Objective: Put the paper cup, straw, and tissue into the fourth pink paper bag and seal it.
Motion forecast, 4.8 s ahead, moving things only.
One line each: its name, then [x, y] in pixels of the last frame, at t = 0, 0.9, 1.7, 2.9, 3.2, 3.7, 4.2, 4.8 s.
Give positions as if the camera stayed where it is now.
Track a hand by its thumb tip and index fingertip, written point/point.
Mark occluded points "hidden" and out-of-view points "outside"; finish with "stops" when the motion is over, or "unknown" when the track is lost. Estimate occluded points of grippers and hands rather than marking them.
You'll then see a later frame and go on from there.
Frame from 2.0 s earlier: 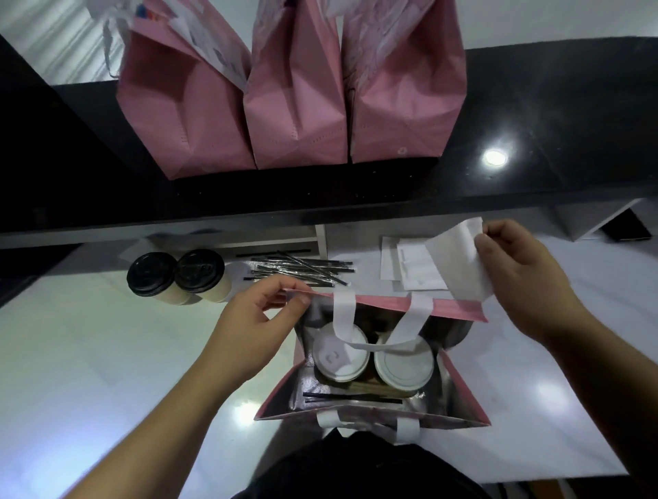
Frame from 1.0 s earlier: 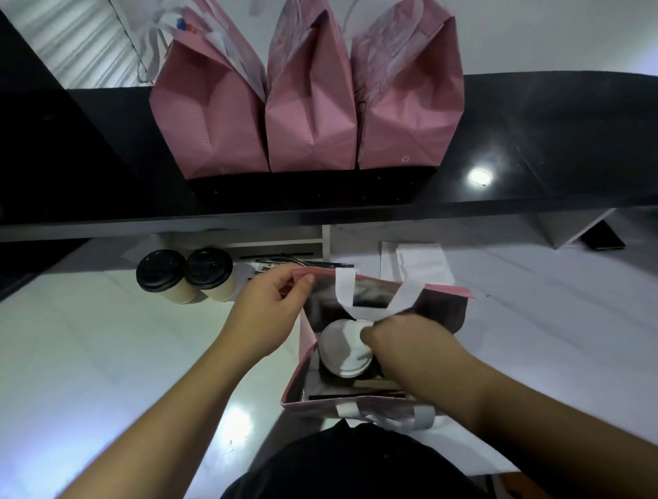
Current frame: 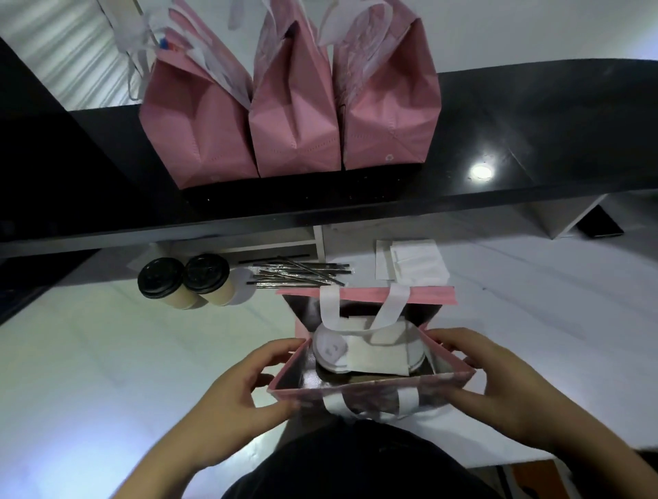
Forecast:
pink paper bag with white handles: [370, 362] [369, 355] [372, 358] [367, 367] [368, 377] [370, 369] [371, 367] [369, 379]
left hand: [295, 397]/[301, 341] [311, 315]/[314, 270] [330, 317]/[331, 292] [338, 298]/[333, 309] [355, 339]/[365, 327] [324, 324]/[334, 320] [297, 323]/[317, 315] [300, 317]/[324, 314]
right hand: [436, 385]/[423, 335] [424, 333]/[428, 308] [430, 332]/[425, 315] [391, 329]/[385, 320] [365, 326]/[366, 322] [424, 335]/[423, 336] [450, 335]/[433, 326] [414, 351]/[411, 345]

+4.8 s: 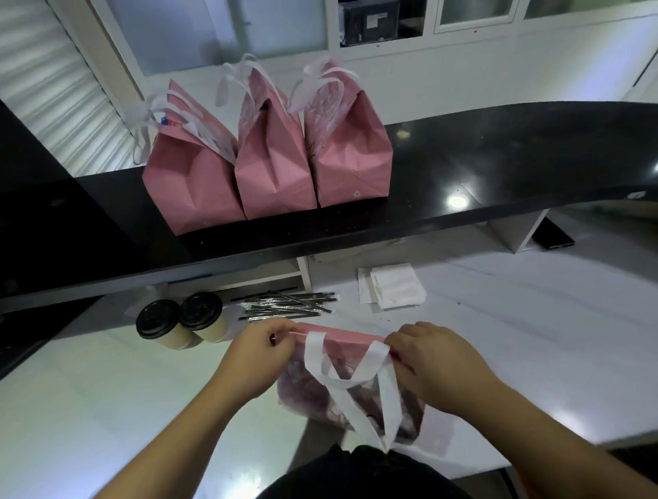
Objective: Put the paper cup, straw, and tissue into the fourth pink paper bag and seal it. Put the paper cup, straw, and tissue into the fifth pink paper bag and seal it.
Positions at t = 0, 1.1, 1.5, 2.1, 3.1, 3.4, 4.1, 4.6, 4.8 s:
pink paper bag with white handles: [350, 383] [487, 148] [431, 132] stops
left hand: [287, 337]/[308, 331] [482, 176]/[466, 157] [436, 154]/[416, 138] [427, 170]/[407, 157] [396, 329]/[393, 288] [508, 454]/[510, 388] unknown
right hand: [388, 355]/[388, 353] [540, 64]/[544, 96] [468, 67]/[472, 74] [438, 66]/[454, 64] [427, 339]/[452, 316] [544, 493]/[598, 465] unknown

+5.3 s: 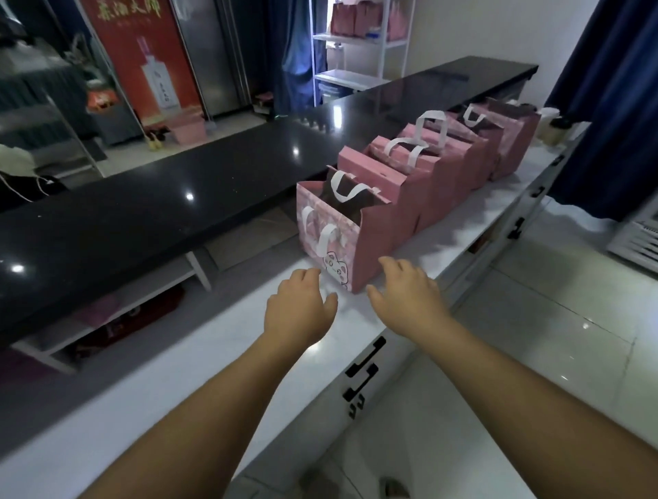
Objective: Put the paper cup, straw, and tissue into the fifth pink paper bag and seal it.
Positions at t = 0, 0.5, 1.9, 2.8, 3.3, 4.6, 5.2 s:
pink paper bag with white handles: [344, 231] [352, 235] [252, 326] outside hidden hidden hidden
left hand: [332, 292]/[315, 268] [347, 209]/[331, 213] [187, 341]/[206, 355] unknown
right hand: [369, 285]/[384, 261] [372, 200]/[378, 184] [259, 261]/[261, 266] outside unknown

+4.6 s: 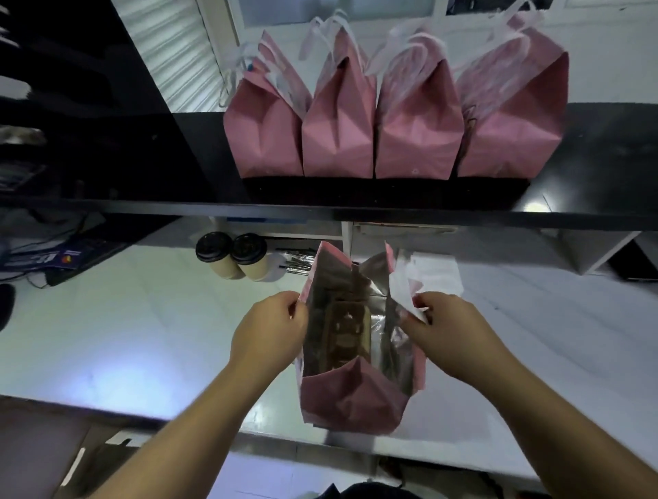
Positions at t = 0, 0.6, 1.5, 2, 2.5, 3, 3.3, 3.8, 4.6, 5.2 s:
pink paper bag with white handles: [358, 345] [352, 327] [351, 313] [359, 320] [365, 319] [360, 315] [357, 315] [356, 314] [350, 316] [351, 317]
paper cup with black lid: [252, 255] [252, 255] [266, 245] [355, 280] [365, 290] [361, 303] [361, 303] [349, 295] stops
paper cup with black lid: [218, 254] [218, 254] [218, 254] [218, 254] [218, 254] [218, 254] [218, 254] [218, 254] [222, 249] [286, 225]
left hand: [301, 297]/[301, 322] [257, 255]/[255, 245] [269, 257]/[261, 224] [350, 298]/[362, 245] [346, 294]/[357, 268] [344, 303]/[354, 278] [345, 307]/[350, 289] [253, 235]/[250, 229] [223, 256]/[213, 239] [282, 248]/[277, 197]
right hand: [399, 310]/[403, 301] [405, 291]/[417, 317] [401, 281]/[423, 303] [399, 281]/[421, 303] [408, 284]/[429, 304] [402, 282]/[422, 301] [403, 277]/[423, 301] [401, 284]/[420, 306] [390, 284]/[412, 305] [388, 283]/[412, 306]

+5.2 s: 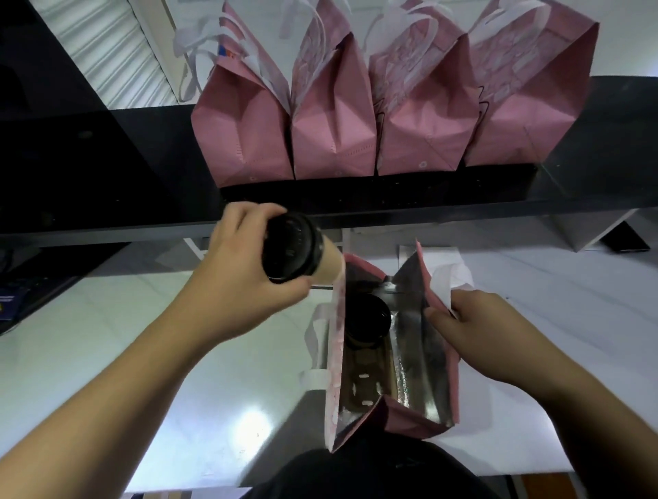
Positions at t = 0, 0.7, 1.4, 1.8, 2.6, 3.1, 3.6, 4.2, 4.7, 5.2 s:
pink paper bag with white handles: [393, 350] [405, 351] [401, 346] [395, 347] [401, 341] [396, 336] [392, 331] [397, 338] stops
paper cup with black lid: [300, 250] [400, 363] [400, 383] [396, 388] [379, 353] stops
wrapped black straws: hidden hidden hidden hidden hidden [312, 284] [320, 295] [315, 301] [326, 317] [295, 336]
left hand: [308, 285]/[289, 219] [384, 380]/[399, 325] [371, 369]/[390, 344] [369, 367]/[397, 347] [284, 283]/[289, 283] [295, 297]/[304, 282] [291, 294]/[293, 294] [295, 306]/[297, 301] [306, 342]/[310, 335] [279, 350]/[277, 356]
right hand: [430, 304]/[465, 330] [444, 310]/[481, 334] [448, 315]/[482, 339] [445, 317]/[476, 341] [451, 301]/[480, 333] [439, 305]/[465, 343] [432, 294]/[457, 338] [438, 308]/[469, 340] [439, 310]/[474, 330] [439, 304]/[474, 332]

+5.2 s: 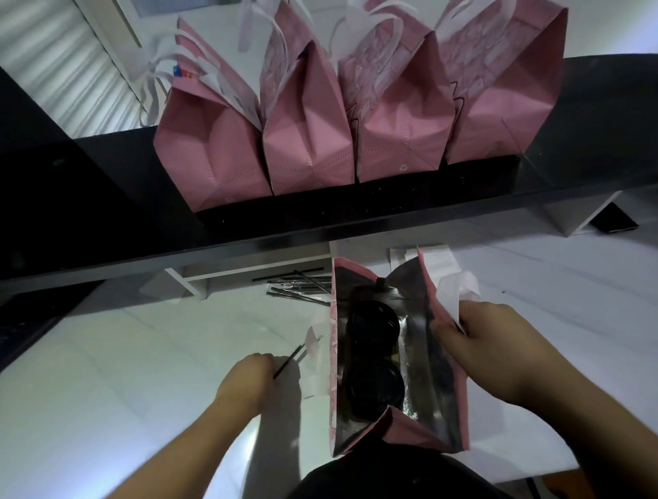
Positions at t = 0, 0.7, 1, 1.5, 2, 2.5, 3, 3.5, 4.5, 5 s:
pink paper bag with white handles: [396, 358] [399, 360] [400, 365] [396, 365] [374, 366] [370, 350] [373, 355] [371, 351] [372, 338] [370, 347]
wrapped black straws: [289, 361] [419, 287] [442, 364] [433, 400] [433, 400] [433, 400] [433, 400] [433, 400] [433, 400] hidden
white tissue: hidden hidden hidden hidden hidden hidden hidden [437, 263] [423, 270] [469, 275]
left hand: [276, 375]/[274, 381] [405, 319]/[410, 305] [416, 353]/[405, 350] [368, 281]/[371, 271] [317, 273]/[313, 281] [294, 328]/[289, 343] [295, 315]/[283, 320] [284, 293]/[292, 282] [287, 287]/[291, 282] [288, 293]/[297, 288]
right hand: [434, 317]/[473, 344] [438, 308]/[471, 332] [446, 311]/[473, 340] [418, 327]/[471, 347] [430, 343]/[430, 336] [402, 265]/[384, 260] [384, 275]/[375, 267] [445, 238]/[432, 234] [435, 276]/[431, 263] [467, 256]/[461, 258]

